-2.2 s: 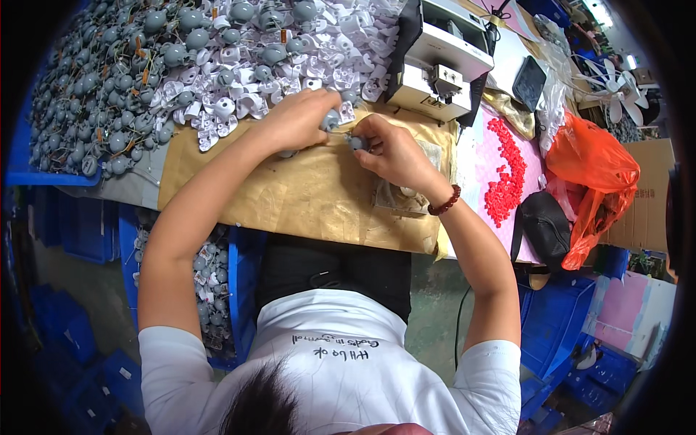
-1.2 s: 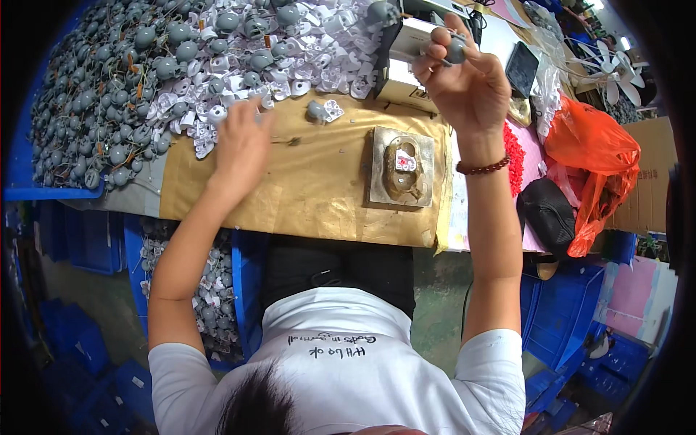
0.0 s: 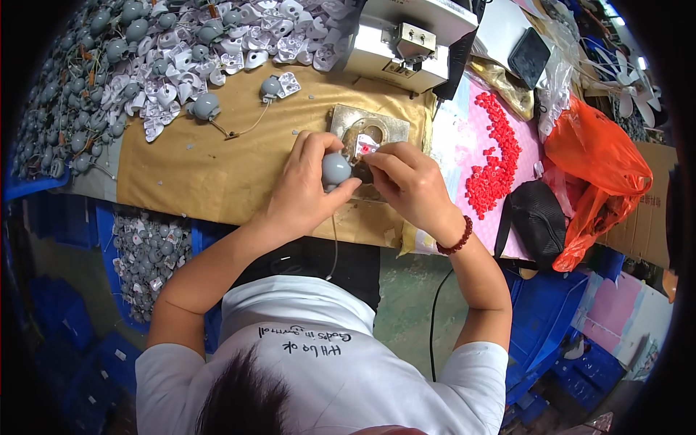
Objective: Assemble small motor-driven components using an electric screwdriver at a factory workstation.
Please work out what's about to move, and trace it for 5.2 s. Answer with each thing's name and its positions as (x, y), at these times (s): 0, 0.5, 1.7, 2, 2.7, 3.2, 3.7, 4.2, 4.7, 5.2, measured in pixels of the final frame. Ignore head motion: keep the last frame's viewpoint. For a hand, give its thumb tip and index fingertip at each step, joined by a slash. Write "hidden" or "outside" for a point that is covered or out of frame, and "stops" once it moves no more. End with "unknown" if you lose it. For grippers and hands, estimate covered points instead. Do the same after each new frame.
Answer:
black electric screwdriver: (457, 60) (457, 60) (457, 60) (457, 60) (457, 60) (462, 50) (520, 10) (506, 55) (514, 106) (502, 117)
gray wired ball assembly: (343, 170) (351, 161) (378, 154) (377, 143) (373, 133) (376, 136) (375, 136) stops
left hand: (350, 181)/(337, 146) (349, 168)/(353, 141) (334, 166)/(361, 150) (336, 166)/(361, 151) (357, 159)/(368, 141) (362, 156)/(371, 132) (365, 157)/(371, 131) (363, 154)/(367, 131) stops
right hand: (374, 174)/(370, 160) (376, 176)/(375, 165) (419, 174)/(424, 155) (416, 147)/(424, 119) (371, 147)/(383, 122) (451, 46)/(458, 44) outside (398, 78)/(421, 70) (387, 117)/(422, 66) (388, 123)/(446, 63)

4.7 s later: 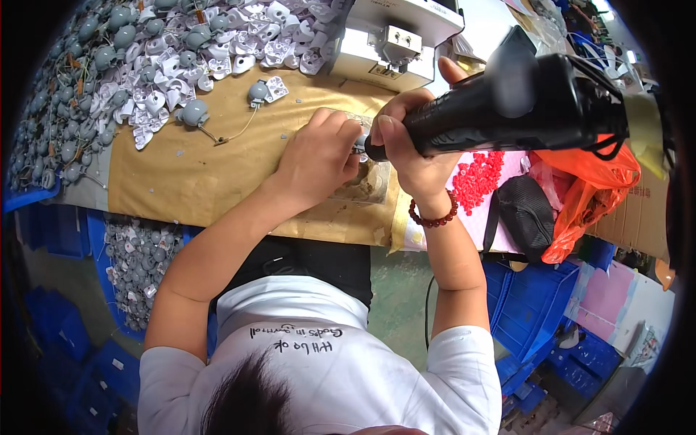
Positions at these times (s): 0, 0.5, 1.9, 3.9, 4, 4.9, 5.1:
black electric screwdriver: (500, 109) (488, 120) (445, 59) stops
gray wired ball assembly: (221, 113) (221, 113) (221, 113) (221, 113) (221, 113) (327, 208) (330, 184)
left hand: (350, 159)/(353, 139) (355, 159)/(352, 135) (138, 221)/(121, 212) (332, 157)/(339, 129) (319, 153)/(326, 125) (336, 164)/(351, 172) (339, 188)/(340, 176)
right hand: (377, 123)/(410, 72) (377, 127)/(433, 68) (453, 114)/(450, 107) (356, 163)/(358, 155) (359, 164)/(359, 155) (364, 176)/(363, 148) (375, 175)/(368, 167)

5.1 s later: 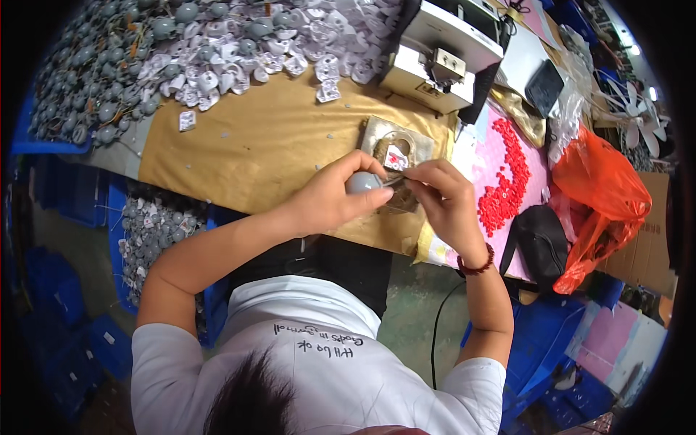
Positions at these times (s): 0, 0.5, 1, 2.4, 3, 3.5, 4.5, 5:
black electric screwdriver: (483, 85) (483, 85) (483, 85) (483, 85) (501, 77) (500, 32) (531, 118) (528, 144)
gray wired ball assembly: (372, 185) (374, 186) (406, 168) (403, 147) (403, 147) (405, 148) (399, 153) (400, 152)
left hand: (381, 189)/(381, 178) (369, 196)/(378, 179) (372, 178)/(394, 158) (384, 170)/(395, 152) (393, 164)/(401, 148) stops
right hand: (412, 183)/(408, 174) (408, 186)/(398, 163) (437, 177)/(431, 156) (394, 157)/(418, 139) (497, 72)/(512, 70) (470, 14)/(477, 13) (432, 121)/(474, 76) (421, 138)/(465, 96)

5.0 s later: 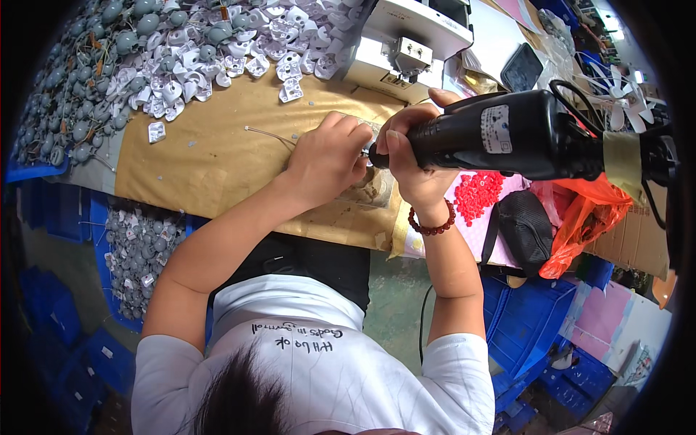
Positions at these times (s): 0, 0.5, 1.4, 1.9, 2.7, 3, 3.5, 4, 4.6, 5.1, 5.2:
black electric screwdriver: (500, 133) (474, 79) (457, 75) stops
gray wired ball assembly: (365, 148) (371, 150) (121, 216) hidden hidden hidden hidden hidden hidden hidden hidden
gray wired ball assembly: hidden hidden hidden hidden hidden hidden outside outside (333, 183) (338, 182) (337, 177)
white plastic shell: (368, 159) (369, 163) (131, 221) hidden hidden hidden hidden hidden hidden hidden hidden
white plastic shell: (157, 132) (157, 132) (157, 132) (157, 132) (248, 134) (366, 170) (361, 150) stops
left hand: (357, 161)/(362, 144) (360, 166)/(368, 145) (129, 226)/(123, 218) (127, 188)/(117, 177) (250, 149)/(248, 127) (361, 180)/(371, 166) (299, 108)/(297, 88) outside (349, 162)/(355, 166) (342, 195)/(349, 168) (336, 185)/(349, 158)
right hand: (382, 134)/(427, 87) (466, 96)/(477, 85) (473, 133)/(464, 124) (484, 167)/(483, 156) (488, 158)/(486, 149) (437, 163)/(431, 151) (369, 165)/(367, 157) (398, 153)/(404, 135) (384, 172)/(380, 160) (381, 179)/(369, 161) (382, 180)/(369, 161)

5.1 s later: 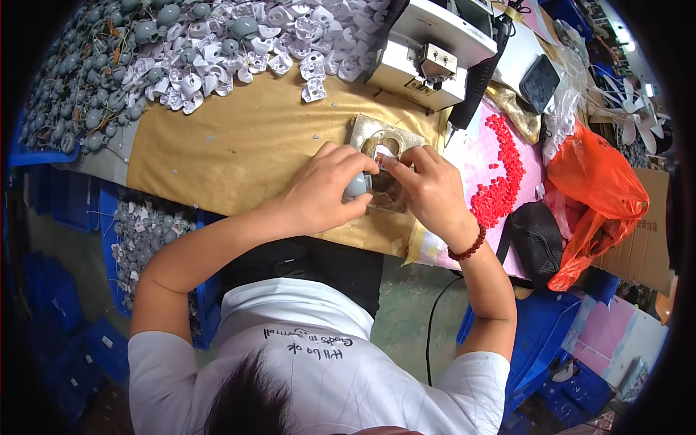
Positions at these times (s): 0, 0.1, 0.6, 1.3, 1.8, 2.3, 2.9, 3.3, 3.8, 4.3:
black electric screwdriver: (478, 82) (478, 82) (478, 82) (478, 82) (478, 82) (478, 82) (534, 40) (499, 63) (513, 98) (519, 129)
gray wired ball assembly: (359, 185) (358, 180) (402, 169) (400, 147) (390, 147) (396, 149) (395, 149) (393, 147) stops
white plastic shell: (383, 154) (383, 154) (386, 158) (385, 158) (385, 164) (394, 163) stops
left hand: (362, 198)/(371, 172) (357, 188)/(371, 162) (362, 180)/(378, 162) (362, 179)/(374, 169) (362, 179)/(374, 167) (381, 164)/(388, 147) stops
right hand: (401, 184)/(391, 165) (403, 185)/(391, 166) (428, 186)/(422, 157) (409, 147)/(414, 142) (379, 155)/(407, 133) (477, 82)/(483, 76) (490, 16)/(502, 19) (444, 58)/(468, 26) (425, 104)/(450, 89) (406, 134)/(424, 123)

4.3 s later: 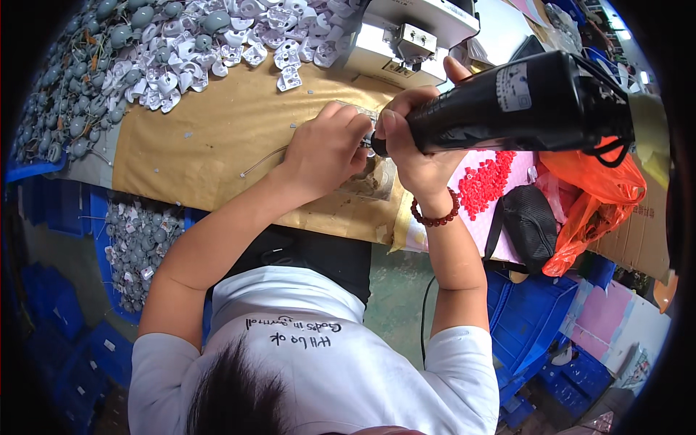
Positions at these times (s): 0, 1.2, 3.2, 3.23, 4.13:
black electric screwdriver: (500, 107) (459, 54) stops
gray wired ball assembly: hidden hidden (212, 25) (212, 25) (237, 1)
white plastic shell: (288, 78) (288, 78) (366, 155) (365, 151) (359, 149)
small red plastic insert: hidden hidden (396, 140) (388, 140) (357, 149)
left hand: (359, 151)/(362, 133) (359, 150)/(364, 127) (356, 152)/(366, 140) (360, 154)/(371, 142) (243, 12)/outside
right hand: (379, 117)/(397, 105) (408, 86)/(402, 80) (404, 147)/(409, 141) (394, 146)/(399, 141) (391, 125)/(401, 92)

